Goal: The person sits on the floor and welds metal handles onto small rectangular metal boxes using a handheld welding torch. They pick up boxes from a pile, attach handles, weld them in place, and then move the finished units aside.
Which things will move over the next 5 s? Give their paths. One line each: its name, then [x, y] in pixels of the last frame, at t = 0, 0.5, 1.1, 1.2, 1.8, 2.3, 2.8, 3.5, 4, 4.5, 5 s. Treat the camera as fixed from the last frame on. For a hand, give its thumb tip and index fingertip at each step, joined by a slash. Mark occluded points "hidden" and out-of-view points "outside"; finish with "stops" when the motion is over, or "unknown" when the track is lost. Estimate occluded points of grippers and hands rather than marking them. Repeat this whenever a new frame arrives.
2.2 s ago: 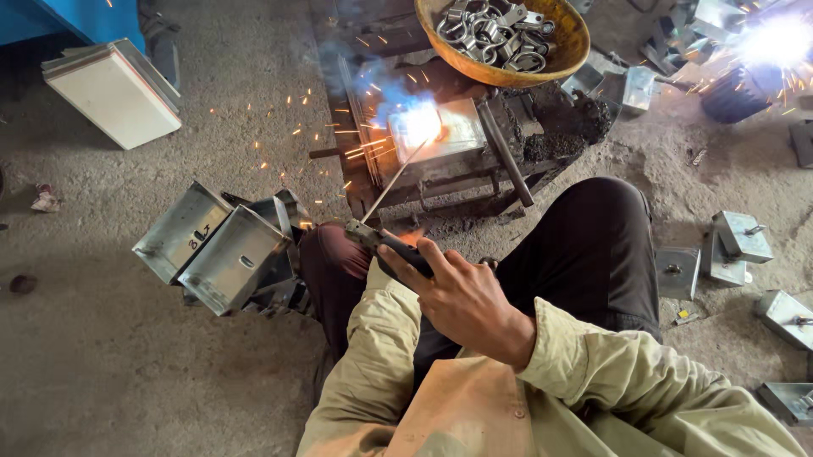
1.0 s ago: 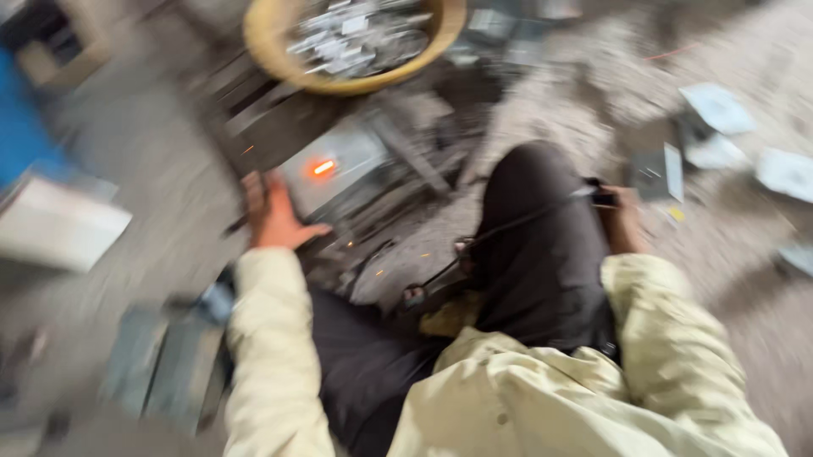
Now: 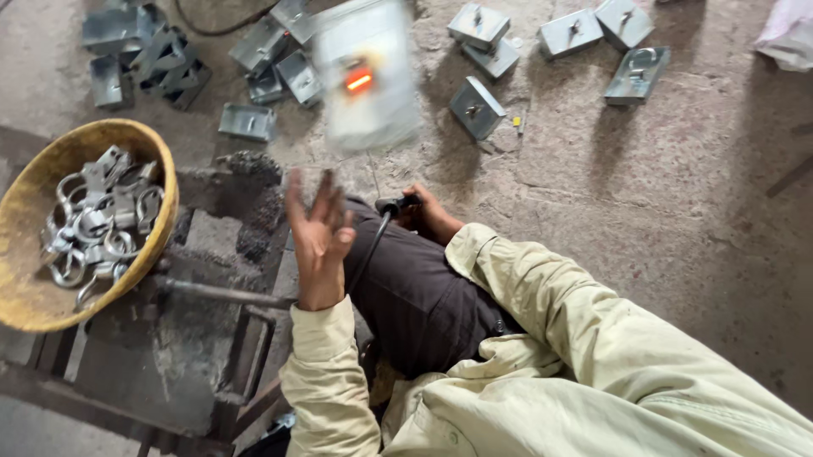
black welding torch with electrode rod: [400, 204] [407, 201] [389, 279] stops
rectangular sheet-metal box: [366, 76] [532, 165] stops
rectangular sheet-metal box: outside outside outside outside outside outside [210, 397] [257, 379] [249, 384] stops
left hand: [321, 230]/[277, 187] outside outside outside outside outside [234, 415]/[230, 405] [308, 401]/[309, 382] outside outside outside
right hand: [409, 186]/[398, 210] [419, 178]/[411, 185] [395, 226]/[396, 217] [368, 262]/[369, 258] outside [382, 410]/[368, 406] [380, 408]/[369, 402] [379, 405]/[365, 402] [317, 374]/[304, 368] [149, 299]/[144, 294] [166, 241]/[159, 233]

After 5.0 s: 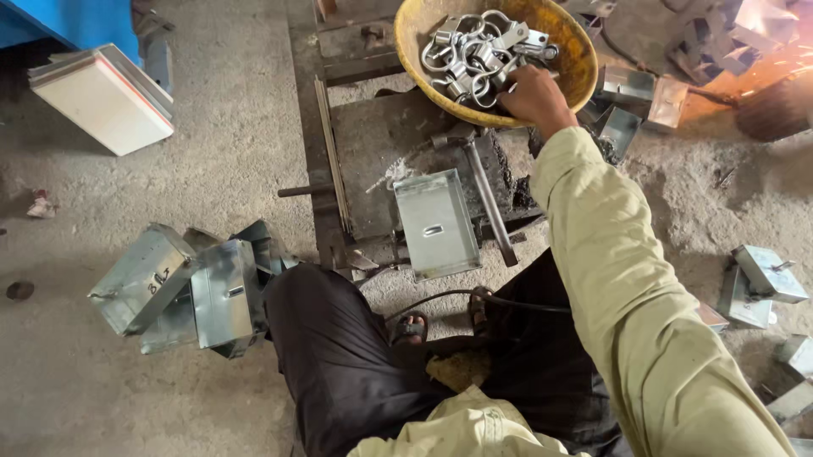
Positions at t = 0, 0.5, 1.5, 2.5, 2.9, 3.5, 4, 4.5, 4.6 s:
metal hammer: [486, 194] [486, 194] [486, 194] [486, 194] [486, 194] [486, 194] [485, 190] [529, 303] [507, 319]
metal ring handle with tab: hidden hidden [545, 85] [472, 259] [439, 240] [440, 235] [441, 231] stops
left hand: [489, 429]/[518, 429] outside outside [456, 264]/[463, 257] [438, 248]/[433, 243] [445, 263]/[446, 251] [447, 277]/[451, 246] stops
right hand: [503, 97]/[502, 87] [504, 104]/[503, 83] [544, 93]/[552, 77] [488, 234]/[479, 221] [454, 245]/[452, 218] [467, 218]/[466, 206] [486, 221]/[487, 212] [512, 312]/[530, 274] [512, 320]/[527, 282]

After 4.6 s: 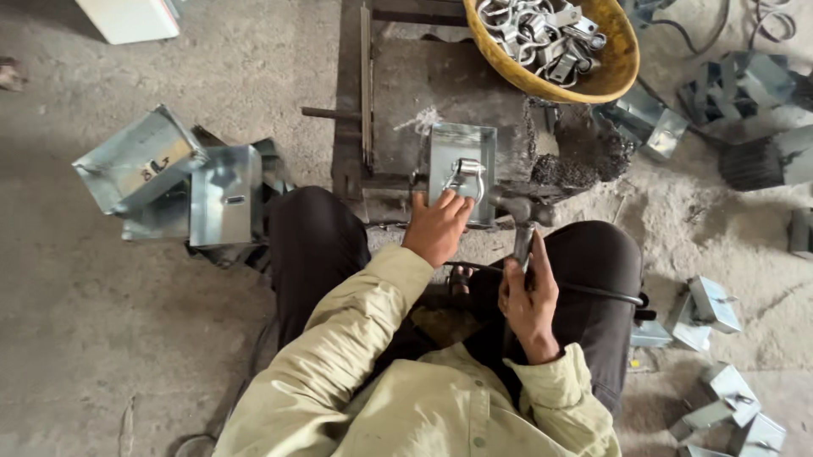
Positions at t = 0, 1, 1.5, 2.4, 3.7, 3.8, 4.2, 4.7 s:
rectangular sheet-metal box: [461, 174] [460, 176] [462, 175] [447, 97] [443, 98] [436, 106] [439, 112] [439, 102]
metal hammer: [520, 254] [586, 209] [535, 191] [494, 156] [487, 162] [497, 166] [511, 168] [505, 160]
metal ring handle with tab: [466, 179] [460, 186] [452, 193] hidden [437, 119] [436, 127] [429, 113] [430, 103]
left hand: [458, 222]/[469, 201] [451, 234]/[465, 209] [464, 230]/[459, 211] [439, 59]/[427, 92] [431, 59]/[420, 86] [413, 56]/[409, 81] [430, 165]/[425, 174] [428, 109]/[429, 92]
right hand: [519, 262]/[540, 230] [550, 243]/[578, 218] [513, 216]/[538, 182] [484, 193]/[494, 155] [485, 195]/[491, 165] [490, 200]/[500, 169] [502, 180]/[516, 155] [661, 330]/[642, 327]

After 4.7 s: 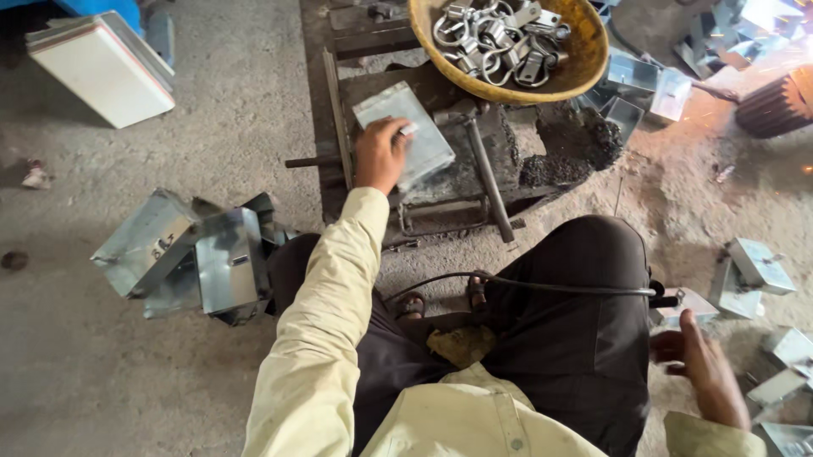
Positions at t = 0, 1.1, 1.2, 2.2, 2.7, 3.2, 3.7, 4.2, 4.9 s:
black welding torch with electrode rod: [663, 298] [633, 240] [635, 240] [656, 260] [580, 262] [553, 265] stops
right hand: [690, 318]/[670, 317] [577, 256]/[663, 235] [580, 251]/[661, 230] [593, 275]/[663, 255] [531, 282]/[589, 246] [516, 283]/[566, 244] [514, 283]/[561, 245] stops

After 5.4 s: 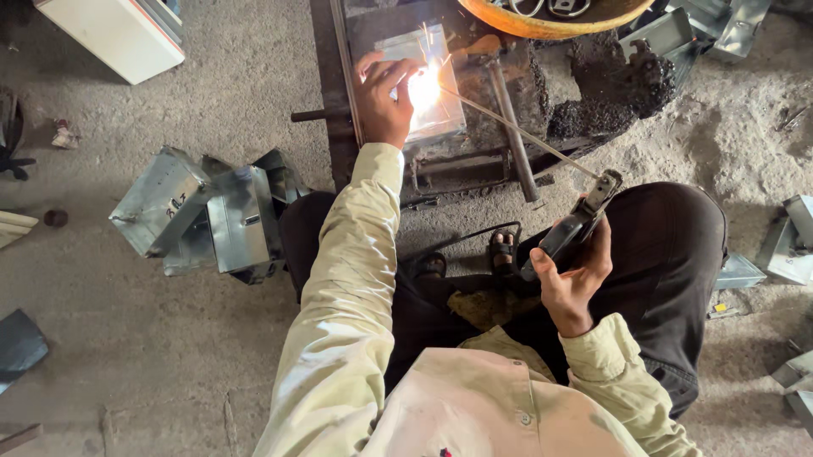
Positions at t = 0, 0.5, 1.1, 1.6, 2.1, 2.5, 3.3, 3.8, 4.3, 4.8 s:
black welding torch with electrode rod: [572, 226] [571, 229] [579, 223] [637, 230] [604, 224] [592, 218] [597, 218] [772, 267] [679, 291] [707, 307]
rectangular sheet-metal box: [419, 84] [418, 85] [422, 85] [417, 88] [419, 85] [420, 84] [422, 83] [424, 85] [423, 85] [401, 89]
metal ring handle with tab: hidden hidden hidden [417, 84] [421, 80] [422, 79] [424, 79] [425, 79] [423, 78] [401, 79]
left hand: [407, 74]/[416, 69] [411, 75]/[411, 65] [408, 75]/[415, 67] [410, 72]/[410, 65] [410, 74]/[410, 64] [412, 71]/[412, 64] [409, 76]/[414, 62] [415, 74]/[413, 64] [464, 141]/[383, 121] [439, 139]/[353, 115]
right hand: [534, 247]/[585, 199] [534, 245]/[587, 204] [527, 248]/[581, 200] [572, 244]/[633, 201] [549, 243]/[592, 201] [544, 239]/[590, 199] [544, 235]/[580, 195] [794, 272]/[743, 249] [688, 280]/[669, 279] [704, 280]/[710, 275]

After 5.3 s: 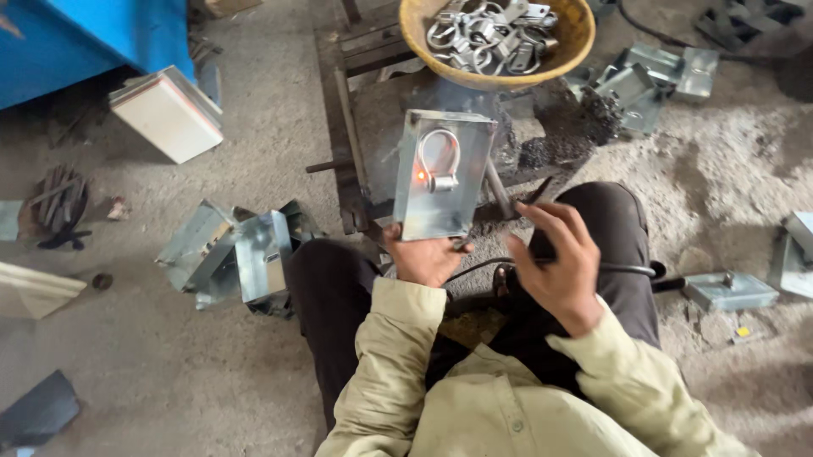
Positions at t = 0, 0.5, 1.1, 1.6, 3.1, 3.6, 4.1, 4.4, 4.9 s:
black welding torch with electrode rod: [667, 281] [667, 281] [667, 281] [700, 274] [540, 202] [552, 200] [553, 205] [553, 198] [561, 203]
rectangular sheet-metal box: [442, 175] [480, 181] [442, 151] [426, 148] stops
metal ring handle with tab: [438, 161] [477, 177] [433, 135] [423, 144] hidden hidden [419, 147] hidden hidden
left hand: [393, 215]/[437, 193] [428, 222]/[488, 209] [424, 201]/[392, 154] [421, 183]/[374, 143] [335, 181]/[322, 172] [335, 179]/[323, 173] [338, 181]/[327, 171] stops
right hand: [519, 231]/[533, 204] [485, 166]/[501, 128] [729, 276]/[696, 302] [705, 277]/[696, 269] [532, 244]/[590, 196] [537, 241]/[596, 192] [531, 246]/[589, 195] [534, 244]/[589, 192] [542, 246]/[593, 197]

